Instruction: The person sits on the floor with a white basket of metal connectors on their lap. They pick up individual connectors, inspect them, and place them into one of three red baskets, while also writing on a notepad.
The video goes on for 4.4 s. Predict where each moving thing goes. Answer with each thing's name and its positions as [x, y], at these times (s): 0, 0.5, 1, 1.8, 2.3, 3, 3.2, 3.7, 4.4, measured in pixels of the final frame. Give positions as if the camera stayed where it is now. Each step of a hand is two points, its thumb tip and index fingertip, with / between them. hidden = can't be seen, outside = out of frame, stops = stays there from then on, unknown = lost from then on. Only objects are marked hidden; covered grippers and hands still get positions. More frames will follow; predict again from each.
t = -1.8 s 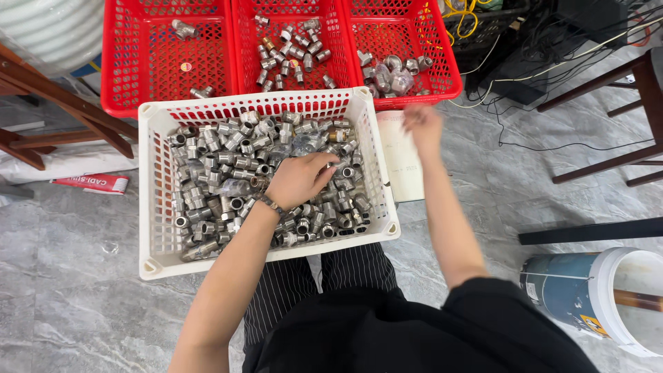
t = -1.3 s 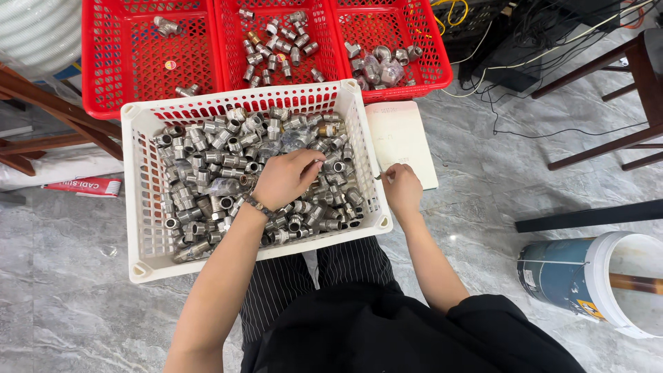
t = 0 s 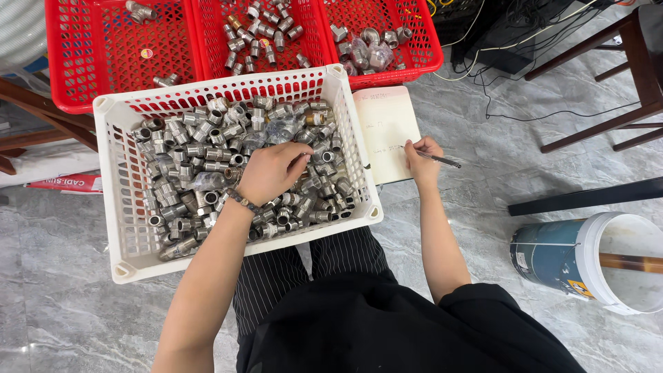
pen: [433, 157] [433, 161] [370, 156] hidden hidden hidden hidden hidden hidden
straight hex metal connector: hidden hidden [313, 185] [320, 147] [320, 156] [317, 160] [323, 150] [325, 158] [298, 33]
left hand: [307, 156]/[313, 153] [307, 160]/[313, 158] [316, 189]/[318, 184] [311, 158]/[312, 138] [315, 162]/[323, 141] [318, 165]/[319, 146] [315, 161]/[317, 140] [320, 165]/[319, 154] [314, 154]/[315, 150]
right hand: [406, 142]/[408, 149] [400, 144]/[404, 149] [375, 148]/[364, 137] [326, 158]/[331, 136] [316, 166]/[321, 149] [329, 159]/[319, 144] [332, 158]/[335, 139] [336, 156]/[333, 153] [308, 32]/[305, 34]

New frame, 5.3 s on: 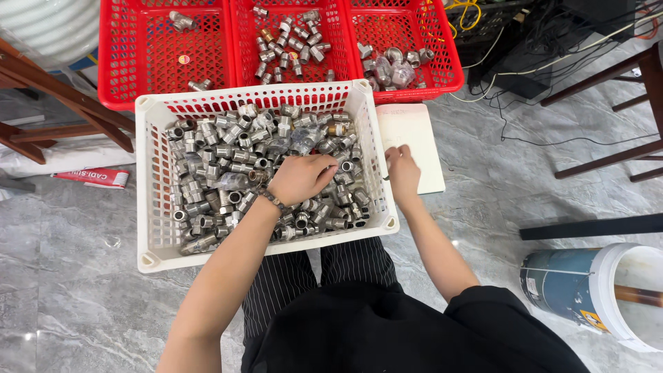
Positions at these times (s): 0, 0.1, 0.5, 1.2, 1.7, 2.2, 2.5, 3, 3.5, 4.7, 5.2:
pen: [387, 172] [389, 174] [401, 162] [451, 121] [440, 116] [430, 120] [392, 161] hidden hidden hidden hidden
metal tee connector with white end: hidden hidden hidden hidden hidden hidden hidden hidden hidden [308, 132] [312, 146]
left hand: [333, 166]/[335, 166] [333, 168]/[336, 168] [340, 181]/[341, 179] [338, 175]/[338, 175] [337, 174]/[338, 175] [328, 163]/[329, 162] [300, 142]/[299, 143] [299, 180]/[295, 187] [312, 170]/[306, 165] [285, 129]/[302, 131] [297, 137]/[315, 133]
right hand: [386, 165]/[389, 158] [387, 172]/[390, 167] [400, 166]/[390, 155] [428, 107]/[428, 106] [415, 107]/[418, 112] [409, 109]/[413, 112] [387, 136]/[380, 134] [392, 114]/[382, 100] [338, 124]/[328, 116] [323, 142]/[327, 121] [312, 154]/[314, 135]

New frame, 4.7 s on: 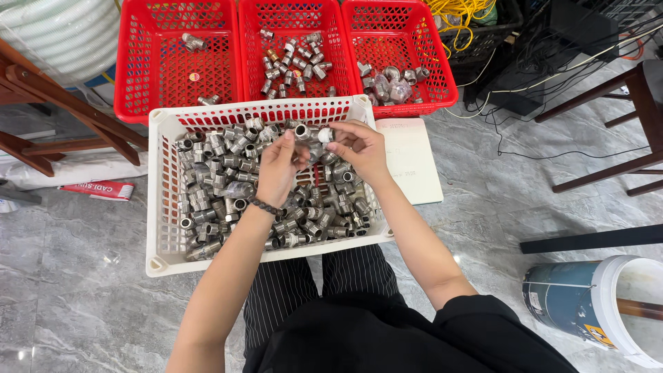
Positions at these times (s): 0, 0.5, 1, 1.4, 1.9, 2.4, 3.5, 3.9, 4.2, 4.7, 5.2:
pen: hidden hidden hidden hidden hidden hidden [406, 173] [441, 165] [427, 152] stops
metal tee connector with white end: [313, 136] [317, 148] [314, 147] [315, 145] [305, 137] [175, 44] [220, 72] stops
left hand: [290, 135]/[306, 137] [302, 143]/[318, 139] [319, 158]/[308, 139] [314, 154]/[304, 138] [283, 134]/[285, 143] [178, 45]/[177, 53] [344, 215]/[344, 212] [337, 208]/[339, 207] stops
right hand: [326, 146]/[329, 127] [316, 156]/[318, 138] [323, 147]/[321, 128] [326, 145]/[324, 127] [329, 134]/[329, 121] [315, 153]/[309, 151] [410, 168]/[426, 141] [426, 142]/[424, 150] [415, 139]/[410, 138] [400, 144]/[404, 151] [403, 146]/[405, 152]

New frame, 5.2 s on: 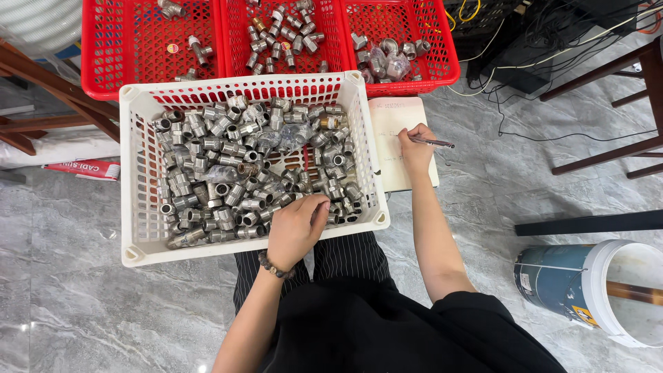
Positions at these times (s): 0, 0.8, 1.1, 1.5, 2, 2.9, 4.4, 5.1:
pen: [429, 142] hidden hidden hidden hidden hidden hidden [417, 137]
short metal connector with white band: hidden hidden [302, 195] [316, 170] [290, 118] [280, 116] [233, 43] [263, 53]
left hand: [326, 202]/[328, 203] [284, 185]/[291, 179] [303, 192]/[297, 194] [313, 174]/[313, 166] [283, 127]/[283, 108] [281, 126]/[273, 105] [234, 42]/[229, 44] [309, 208]/[314, 198]
right hand: [401, 131]/[402, 137] [387, 133]/[377, 125] [371, 109]/[361, 99] [302, 112]/[291, 108] [293, 131]/[294, 107] [293, 122]/[282, 105] [379, 137]/[383, 126] [432, 139]/[443, 109]

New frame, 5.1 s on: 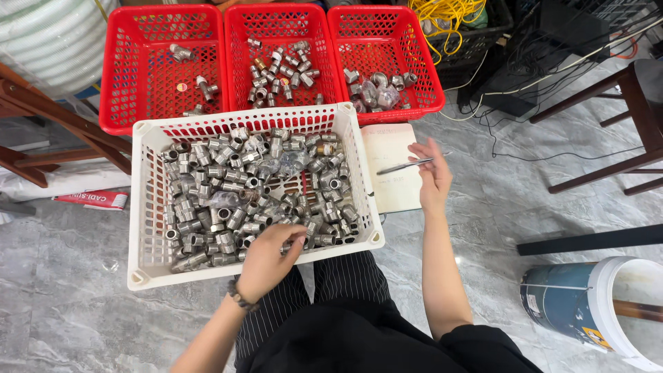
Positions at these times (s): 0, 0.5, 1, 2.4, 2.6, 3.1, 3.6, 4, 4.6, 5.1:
pen: [404, 166] [430, 157] [422, 141] [372, 164] hidden hidden hidden hidden hidden hidden
short threaded metal connector: hidden hidden hidden hidden hidden [254, 179] [285, 160] [285, 174] [283, 168] [288, 158]
left hand: [302, 237]/[307, 227] [301, 232]/[304, 226] [302, 231]/[304, 224] [292, 229]/[298, 223] [244, 202]/[255, 194] [252, 188]/[254, 178] [283, 171]/[282, 153] [288, 177]/[290, 160] [283, 176]/[277, 160] [277, 168]/[277, 152]
right hand: [419, 167]/[427, 140] [414, 137]/[412, 137] [401, 131]/[406, 139] [370, 162]/[364, 154] [372, 145]/[365, 134] [309, 153]/[299, 140] [292, 169]/[293, 149] [283, 181]/[281, 165] [291, 171]/[282, 155] [299, 169]/[299, 150]

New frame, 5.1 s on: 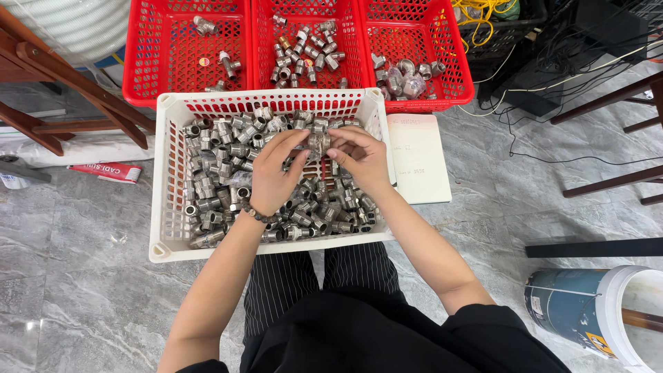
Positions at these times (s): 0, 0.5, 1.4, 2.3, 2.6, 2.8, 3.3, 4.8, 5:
pen: hidden hidden hidden [466, 151] [444, 153] [449, 155] [456, 135] hidden hidden
short threaded metal connector: [319, 140] [324, 150] [289, 67] [282, 78] stops
left hand: [306, 150]/[309, 133] [321, 161]/[317, 144] [300, 77]/[292, 61] [322, 146]/[326, 144] [322, 147]/[327, 146] [322, 149]/[327, 147] [321, 150]/[327, 147] [308, 159]/[311, 158] [312, 179]/[312, 178]
right hand: [327, 152]/[329, 133] [333, 142]/[333, 148] [392, 149]/[395, 150] [442, 128]/[443, 127] [415, 138]/[420, 144] [423, 141]/[425, 148] [428, 116]/[434, 124] [394, 144]/[387, 140] [400, 143]/[387, 139]

